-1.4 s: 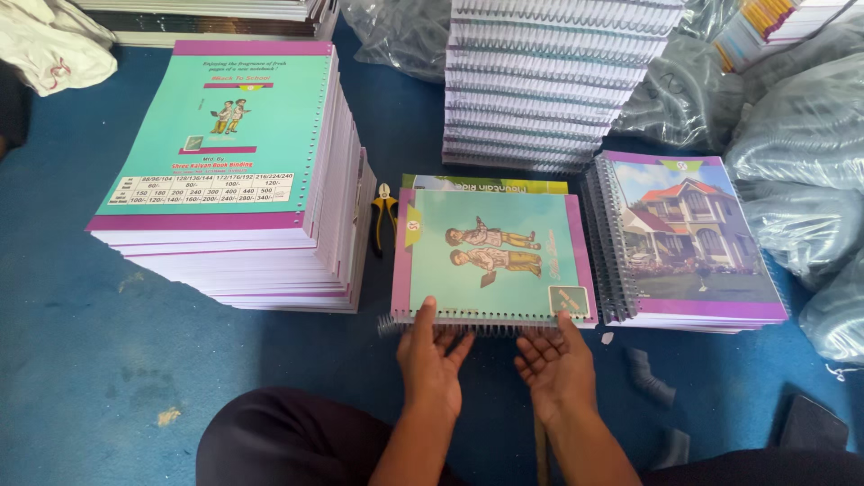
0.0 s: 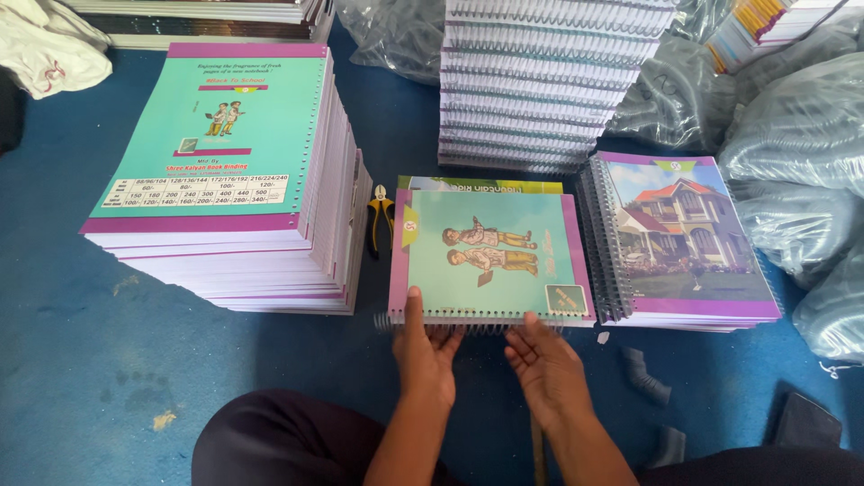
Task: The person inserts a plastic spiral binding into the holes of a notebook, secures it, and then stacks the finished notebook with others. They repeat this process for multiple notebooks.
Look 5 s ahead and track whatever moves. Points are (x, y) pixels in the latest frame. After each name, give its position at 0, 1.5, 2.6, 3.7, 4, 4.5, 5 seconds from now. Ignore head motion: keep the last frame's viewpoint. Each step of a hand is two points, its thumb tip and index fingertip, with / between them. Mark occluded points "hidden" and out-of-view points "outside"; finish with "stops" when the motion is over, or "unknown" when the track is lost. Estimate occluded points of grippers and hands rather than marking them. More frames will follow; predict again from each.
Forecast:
left hand: (413, 297)/(423, 301) (448, 299)/(451, 317) (421, 307)/(431, 307) (426, 314)/(429, 313) (436, 304)/(434, 325) (424, 322)/(422, 314) (425, 294)/(426, 308)
right hand: (531, 318)/(527, 322) (592, 318)/(561, 313) (567, 307)/(552, 315) (543, 302)/(537, 318) (592, 312)/(560, 308) (593, 303)/(561, 311) (580, 307)/(559, 294)

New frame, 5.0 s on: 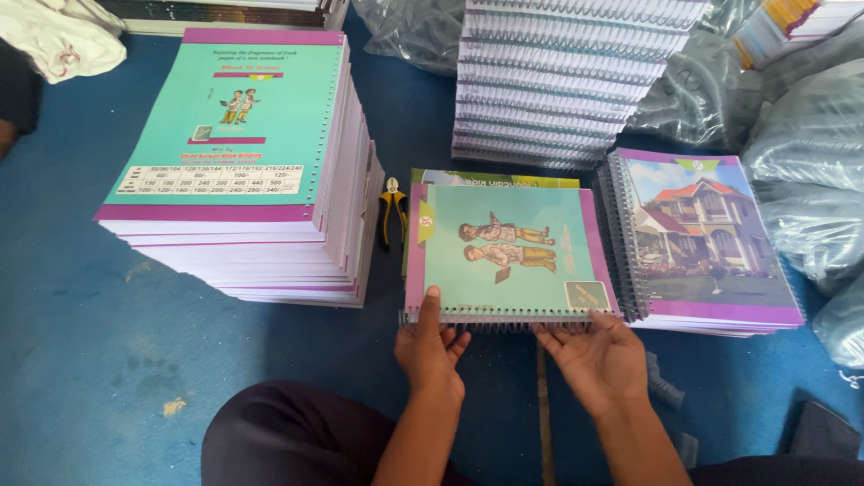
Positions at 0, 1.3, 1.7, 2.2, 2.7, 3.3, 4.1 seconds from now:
left hand: (435, 291)/(435, 305) (437, 303)/(441, 319) (432, 293)/(432, 315) (432, 295)/(433, 318) (478, 302)/(478, 324) (430, 302)/(434, 321) (424, 313)/(428, 311)
right hand: (593, 307)/(571, 293) (558, 313)/(550, 316) (547, 322)/(547, 308) (526, 319)/(522, 309) (560, 316)/(552, 313) (586, 307)/(574, 315) (604, 304)/(578, 318)

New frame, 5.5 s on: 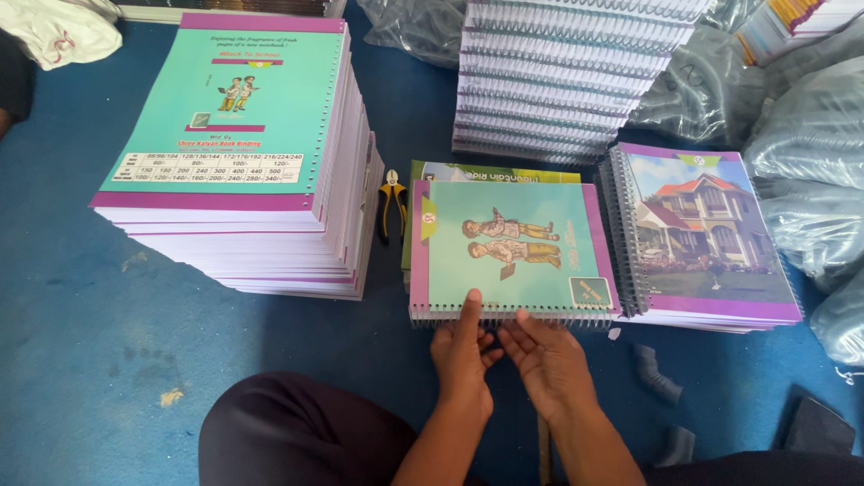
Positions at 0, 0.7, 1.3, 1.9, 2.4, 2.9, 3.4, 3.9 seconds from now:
left hand: (475, 295)/(479, 314) (429, 312)/(443, 306) (424, 303)/(431, 313) (420, 298)/(431, 314) (409, 289)/(433, 304) (444, 294)/(446, 318) (437, 290)/(442, 312) (420, 298)/(447, 307)
right hand: (526, 311)/(525, 307) (562, 301)/(543, 315) (601, 308)/(583, 305) (620, 310)/(593, 307) (619, 303)/(601, 303) (581, 314)/(575, 306) (540, 312)/(538, 305) (526, 311)/(521, 306)

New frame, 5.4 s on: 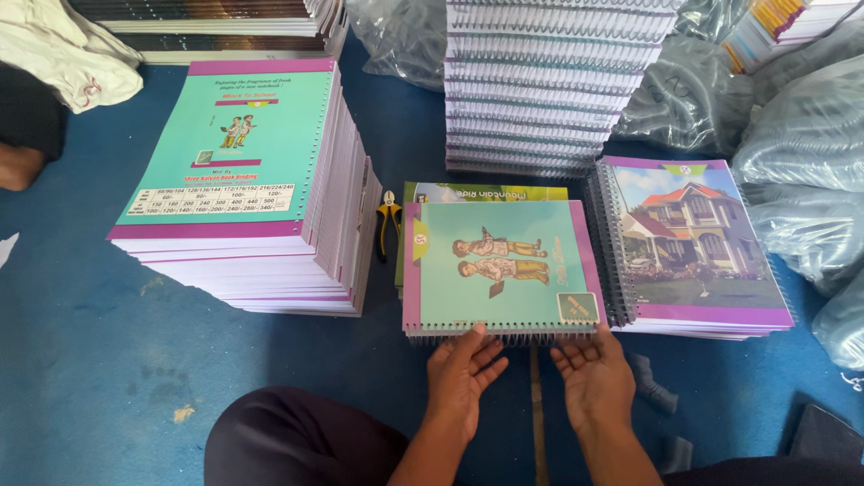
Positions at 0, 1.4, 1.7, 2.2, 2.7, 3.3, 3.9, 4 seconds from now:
teal and purple notebook: (504, 266) (510, 268) (511, 261) (534, 309) (504, 328) (497, 314) (501, 302) (502, 302)
clear plastic spiral coil: (506, 336) (512, 337) (517, 319) (536, 279) (504, 313) (499, 287) (503, 271) (504, 271)
left hand: (477, 325)/(484, 330) (511, 346)/(519, 324) (509, 316)/(518, 301) (533, 304)/(543, 269) (519, 337)/(524, 299) (558, 303)/(562, 282) (601, 284)/(615, 256) (608, 284)/(616, 260)
right hand: (605, 324)/(583, 323) (617, 334)/(589, 369) (644, 335)/(636, 355) (610, 314)/(610, 289) (574, 331)/(583, 293) (590, 305)/(597, 265) (613, 285)/(602, 272) (616, 284)/(603, 271)

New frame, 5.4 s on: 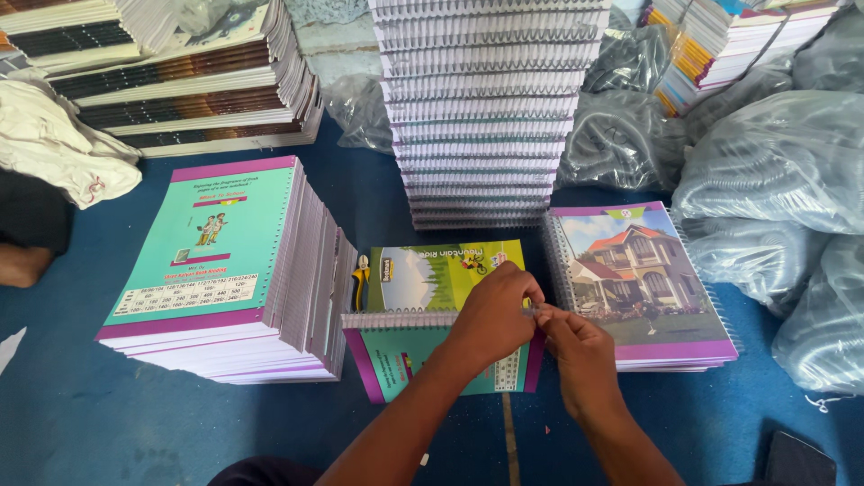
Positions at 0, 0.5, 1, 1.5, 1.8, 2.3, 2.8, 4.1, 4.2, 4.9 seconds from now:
left hand: (539, 318)/(533, 304) (539, 311)/(533, 299) (533, 312)/(536, 305) (537, 317)/(546, 303) (541, 327)/(550, 310) (531, 318)/(544, 288) (530, 324)/(546, 302) (535, 338)/(537, 315) (535, 339)/(537, 315) (535, 348)/(536, 293)
right hand: (546, 316)/(535, 311) (546, 313)/(537, 309) (549, 311)/(537, 307) (556, 309)/(545, 307) (557, 306)/(546, 304) (559, 298)/(548, 301) (561, 304)/(556, 306) (554, 317)/(544, 320) (558, 318)/(550, 327) (544, 344)/(541, 306)

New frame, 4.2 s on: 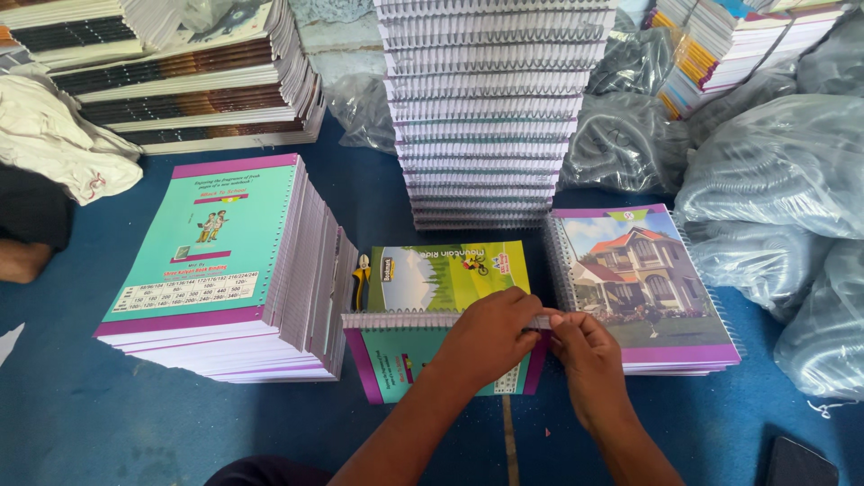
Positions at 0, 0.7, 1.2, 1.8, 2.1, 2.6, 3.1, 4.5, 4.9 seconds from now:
teal and purple notebook: (445, 352) (446, 353) (450, 358) (424, 382) (406, 402) (364, 373) (436, 365) (443, 354) (443, 354)
clear plastic spiral coil: (445, 319) (446, 318) (450, 333) (425, 370) (406, 399) (344, 369) (436, 342) (443, 334) (443, 336)
left hand: (538, 339)/(540, 314) (538, 347)/(539, 292) (465, 350)/(467, 314) (418, 333)/(364, 331) (408, 358)/(353, 334) (379, 350)/(359, 265) (422, 376)/(473, 323) (529, 338)/(516, 325) (543, 353)/(518, 330)
right hand: (560, 318)/(552, 327) (546, 344)/(544, 306) (507, 365)/(503, 325) (467, 415)/(463, 378) outside/(447, 408) (477, 428)/(474, 400) (508, 377)/(529, 319) (534, 351)/(531, 325) (556, 352)/(554, 320)

